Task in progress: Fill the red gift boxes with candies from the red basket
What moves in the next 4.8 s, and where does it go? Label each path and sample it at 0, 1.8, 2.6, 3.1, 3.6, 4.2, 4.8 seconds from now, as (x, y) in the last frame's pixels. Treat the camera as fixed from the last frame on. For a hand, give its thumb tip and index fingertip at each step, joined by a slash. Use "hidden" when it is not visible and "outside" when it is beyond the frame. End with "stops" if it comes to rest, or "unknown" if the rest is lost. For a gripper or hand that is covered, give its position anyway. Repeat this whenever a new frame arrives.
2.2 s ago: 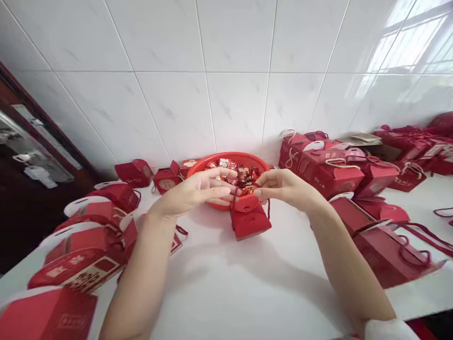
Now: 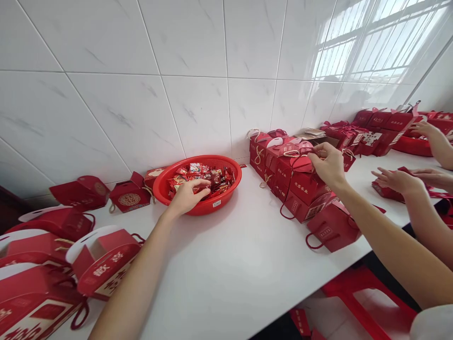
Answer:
red gift box with cream double-happiness panel: (105, 263) (105, 263) (105, 263) (115, 268) (195, 251) (198, 271) (198, 259)
left hand: (213, 189)/(211, 186) (211, 192)/(209, 188) (206, 192)/(207, 185) (96, 242)/(97, 230) (192, 221)/(196, 230) (189, 248)/(211, 223) (195, 229)/(197, 237)

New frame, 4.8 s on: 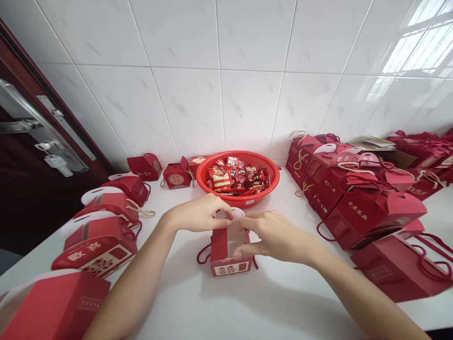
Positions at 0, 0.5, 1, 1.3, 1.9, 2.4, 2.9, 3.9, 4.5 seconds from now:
red gift box with cream double-happiness panel: (230, 250) (231, 246) (233, 234) stops
left hand: (233, 222)/(231, 230) (203, 248)/(215, 223) (211, 239)/(214, 216) (224, 201)/(222, 198) (243, 203)/(257, 192) (250, 197)/(257, 194) (252, 178)/(249, 173) (247, 162)/(248, 162) (253, 170)/(249, 156)
right hand: (233, 254)/(244, 241) (248, 266)/(256, 233) (255, 242)/(250, 206) (260, 193)/(258, 184) (251, 164)/(252, 165) (252, 164)/(253, 165) (252, 161)/(253, 165) (253, 163)/(260, 161) (251, 165)/(251, 161)

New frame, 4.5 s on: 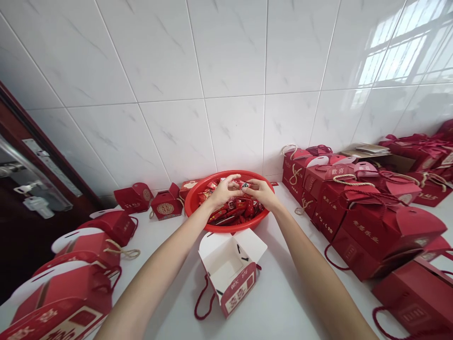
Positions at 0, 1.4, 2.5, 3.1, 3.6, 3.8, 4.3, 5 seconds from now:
handful of red and white wrapped candies: (245, 185) (258, 176) (260, 177) stops
left hand: (246, 192)/(241, 176) (248, 201)/(249, 203) (247, 187)/(253, 178) (235, 205)/(236, 198) (223, 176)/(225, 174) (223, 179)/(227, 177) (236, 220)/(242, 218) (235, 216)/(240, 218)
right hand: (242, 187)/(244, 182) (253, 178)/(256, 176) (253, 174)/(256, 174) (254, 176)/(259, 175) stops

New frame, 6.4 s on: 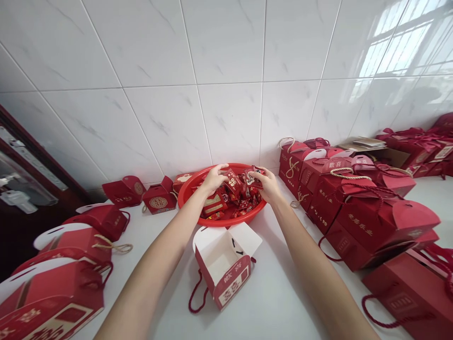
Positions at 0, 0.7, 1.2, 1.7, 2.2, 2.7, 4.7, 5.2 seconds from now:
red gift box with cream double-happiness panel: (224, 264) (224, 264) (224, 264) (226, 270) (226, 270) (226, 269) (229, 278) (231, 269)
handful of red and white wrapped candies: (254, 175) (240, 174) (233, 218) (225, 227) (220, 267) (220, 267) hidden hidden
left hand: (228, 181)/(230, 166) (226, 182)/(226, 187) (213, 218)/(213, 220) (191, 271)/(205, 249) (189, 276)/(207, 245) (190, 276)/(206, 243) (217, 291)/(207, 275) (223, 276)/(214, 258)
right hand: (249, 172)/(253, 169) (245, 168)/(246, 167) (232, 212)/(231, 204) (220, 243)/(217, 238) (209, 230)/(218, 230) (220, 223)/(226, 223) (229, 282)/(238, 255) (232, 252)/(252, 242)

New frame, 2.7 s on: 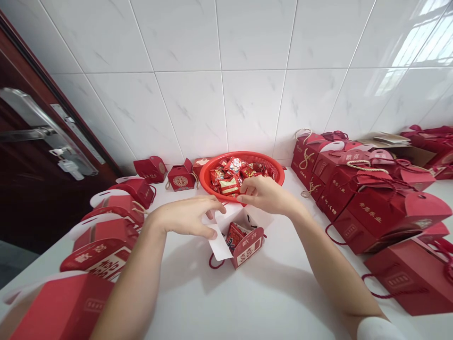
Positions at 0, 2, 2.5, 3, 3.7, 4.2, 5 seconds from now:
red gift box with cream double-happiness panel: (240, 238) (242, 246) (245, 238) (258, 238) (257, 237) (266, 230) outside
left hand: (215, 235)/(225, 214) (237, 248)/(228, 237) (241, 239)/(233, 226) (255, 236)/(260, 221) (250, 212)/(258, 187) (267, 246)/(280, 194) (239, 186)/(235, 177)
right hand: (239, 197)/(244, 199) (246, 244)/(251, 227) (252, 218)/(267, 215) (251, 232)/(256, 226) (255, 231)/(265, 219) (260, 204)/(258, 208) outside

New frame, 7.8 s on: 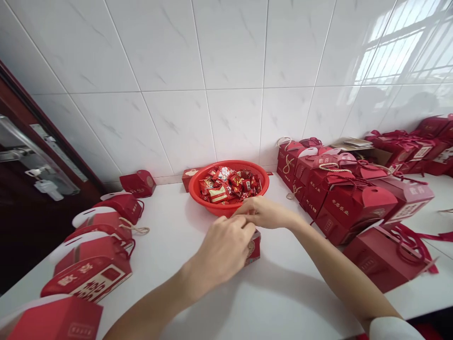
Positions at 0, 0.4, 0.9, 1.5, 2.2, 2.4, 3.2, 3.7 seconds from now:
small red gift box with twine handles: (248, 246) (247, 231) (240, 228) (240, 233) (252, 240) (251, 240) (247, 243) (247, 243)
red and white candy packet: hidden hidden hidden hidden hidden hidden (223, 175) (234, 175)
left hand: (238, 239)/(246, 243) (271, 254)/(268, 262) (249, 246)/(257, 247) (232, 244)/(236, 224) (246, 239)/(237, 229) (239, 232)/(229, 229) (227, 194)/(226, 192) (223, 176)/(227, 170)
right hand: (238, 218)/(242, 230) (252, 228)/(246, 219) (267, 215)/(250, 213) (259, 218)/(252, 221) (268, 251)/(254, 219) (266, 252)/(254, 218) (233, 171)/(234, 177) (235, 176)/(237, 172)

